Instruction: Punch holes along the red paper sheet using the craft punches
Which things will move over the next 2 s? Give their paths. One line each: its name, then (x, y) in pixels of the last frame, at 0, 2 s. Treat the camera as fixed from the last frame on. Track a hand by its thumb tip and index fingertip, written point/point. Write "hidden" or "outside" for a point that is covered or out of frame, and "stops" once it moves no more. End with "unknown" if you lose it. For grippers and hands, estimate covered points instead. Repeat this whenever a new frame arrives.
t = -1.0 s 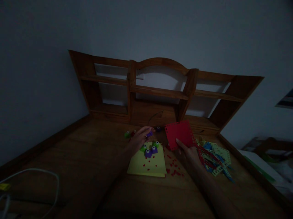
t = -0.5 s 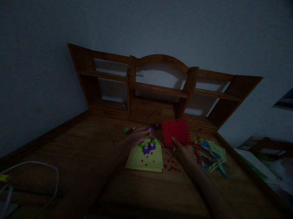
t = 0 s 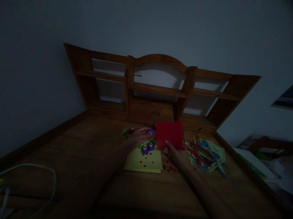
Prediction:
left hand: (152, 134)/(153, 131) (156, 139)/(156, 133)

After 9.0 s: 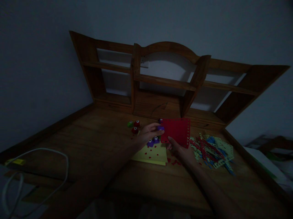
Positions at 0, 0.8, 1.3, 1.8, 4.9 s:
red paper sheet: (175, 132) (175, 131) (176, 130) (176, 131) (183, 126)
purple craft punch: (160, 129) (161, 129) (161, 130) (161, 130) (146, 120)
left hand: (164, 131)/(162, 126) (165, 132)/(163, 127) (166, 133)/(164, 129) (165, 132)/(163, 127) (152, 122)/(149, 118)
right hand: (171, 137)/(172, 142) (171, 137)/(171, 145) (171, 137)/(171, 143) (171, 138)/(171, 141) (180, 133)/(182, 139)

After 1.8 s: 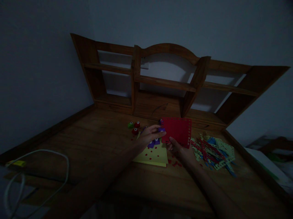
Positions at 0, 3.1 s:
red paper sheet: (177, 132) (183, 127)
purple craft punch: (162, 131) (146, 121)
left hand: (165, 133)/(164, 129) (152, 123)/(149, 120)
right hand: (171, 139)/(171, 143) (181, 135)/(183, 140)

